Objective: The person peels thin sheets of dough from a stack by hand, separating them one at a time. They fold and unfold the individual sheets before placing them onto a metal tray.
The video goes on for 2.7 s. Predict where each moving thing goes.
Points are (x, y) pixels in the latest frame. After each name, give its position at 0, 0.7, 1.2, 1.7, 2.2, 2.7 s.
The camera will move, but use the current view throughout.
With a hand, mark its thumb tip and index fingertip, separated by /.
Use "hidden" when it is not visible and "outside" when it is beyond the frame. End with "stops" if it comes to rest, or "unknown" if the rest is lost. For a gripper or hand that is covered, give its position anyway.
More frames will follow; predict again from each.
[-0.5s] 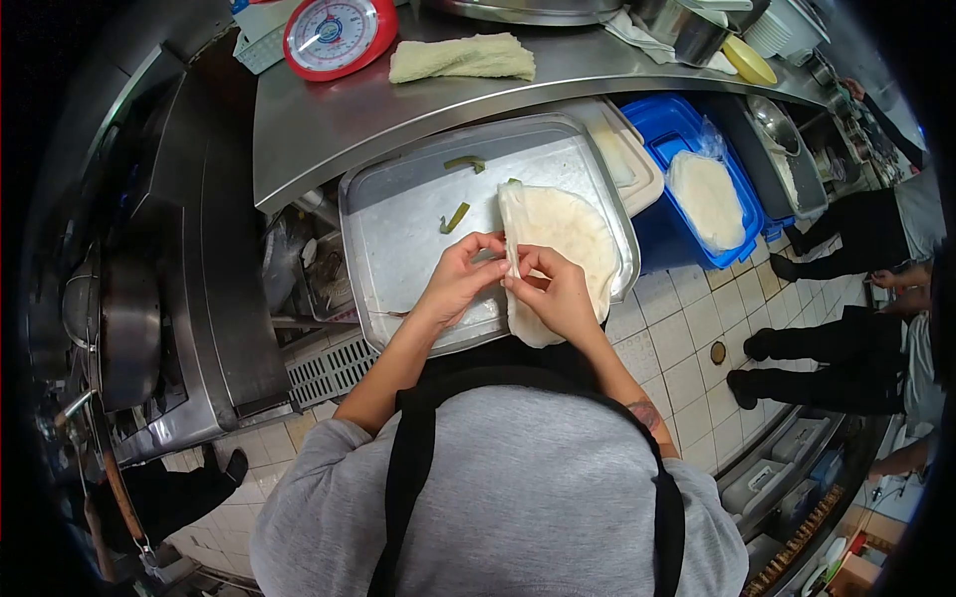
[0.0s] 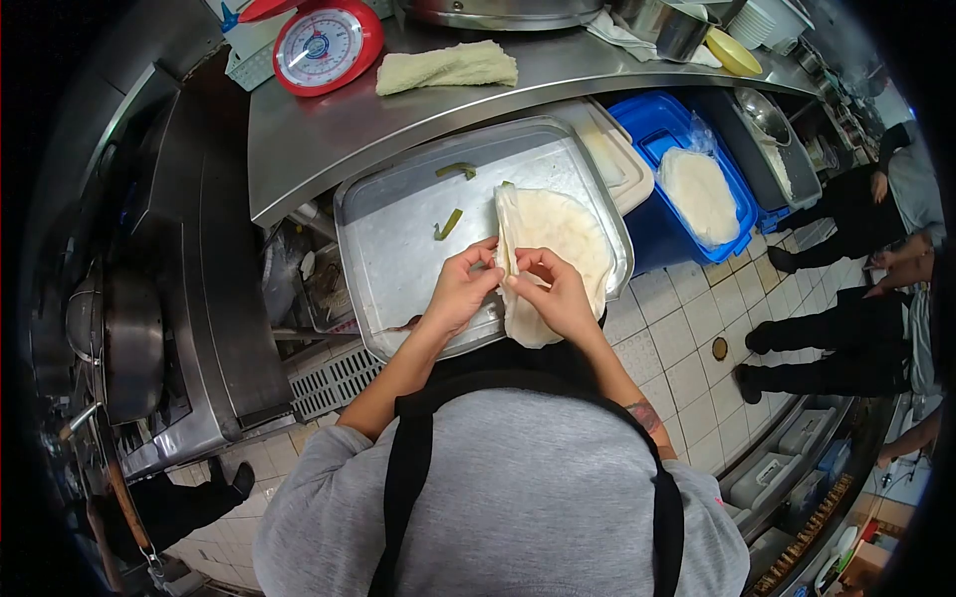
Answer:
stack of thin dough sheets: (551, 248) (555, 253) (550, 254) (559, 250) (610, 242) (761, 262)
single thin round dough sheet: hidden (487, 254) (512, 239) (490, 225) (485, 237) (542, 237)
left hand: (502, 271)/(493, 272) (458, 260)/(450, 263) (506, 245)/(513, 224) (516, 252)/(503, 210) (525, 254)/(513, 200) (548, 243)/(529, 206)
right hand: (513, 277)/(518, 277) (556, 252)/(560, 267) (542, 260)/(549, 229) (511, 215)/(523, 214) (660, 193)/(648, 191) (743, 215)/(733, 188)

